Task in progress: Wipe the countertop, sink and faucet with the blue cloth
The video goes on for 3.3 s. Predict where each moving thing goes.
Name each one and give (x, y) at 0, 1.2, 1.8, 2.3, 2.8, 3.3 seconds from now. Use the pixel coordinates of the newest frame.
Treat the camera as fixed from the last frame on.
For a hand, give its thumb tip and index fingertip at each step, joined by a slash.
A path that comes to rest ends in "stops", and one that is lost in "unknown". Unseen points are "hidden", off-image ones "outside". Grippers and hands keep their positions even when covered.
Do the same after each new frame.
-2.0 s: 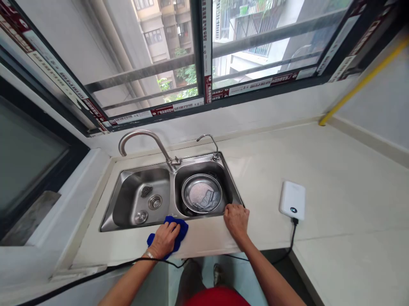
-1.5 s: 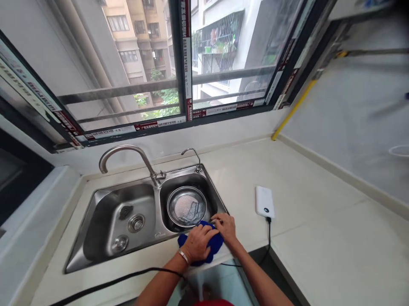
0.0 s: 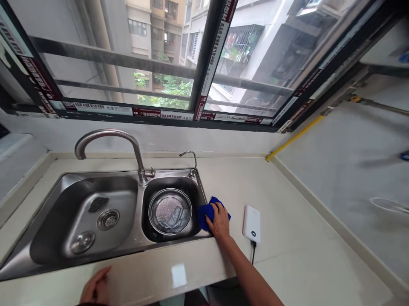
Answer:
blue cloth: (211, 213) (207, 202) (212, 220) (205, 193) (197, 178) (201, 187)
left hand: (101, 282)/(107, 273) (106, 277)/(112, 272) (108, 278)/(115, 272) (105, 283)/(111, 278) (106, 285)/(109, 282) (106, 283)/(110, 279)
right hand: (208, 214)/(211, 203) (206, 208)/(204, 195) (213, 225)/(212, 213) (202, 197)/(203, 187) (196, 181)/(196, 171) (197, 196)/(195, 187)

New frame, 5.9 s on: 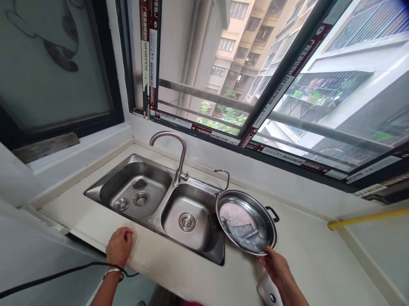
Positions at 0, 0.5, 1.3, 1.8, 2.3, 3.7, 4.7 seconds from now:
blue cloth: hidden (248, 232) (245, 219) (253, 230) (264, 227) (211, 242) (200, 248)
steel pot with black handles: (246, 223) (265, 208) (258, 204) stops
right hand: (262, 246)/(264, 248) (265, 222)/(269, 226) (247, 223)/(256, 223) (260, 229)/(264, 230) (279, 228)/(279, 223) (198, 253)/(197, 248) (199, 251)/(197, 249)

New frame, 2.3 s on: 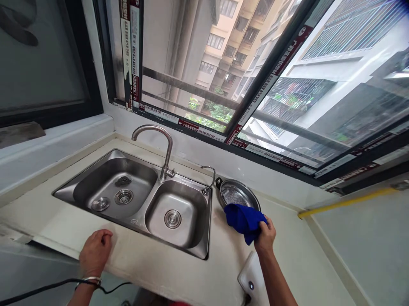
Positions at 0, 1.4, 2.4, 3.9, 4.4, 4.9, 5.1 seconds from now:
blue cloth: (245, 221) (196, 238) (185, 245) (163, 235) (151, 226) (173, 200) (181, 204)
right hand: (258, 221)/(259, 216) (183, 249)/(183, 244) (184, 248)/(182, 246) (160, 237)/(159, 233) (149, 227)/(150, 220) (171, 202)/(164, 200) (181, 207)/(176, 203)

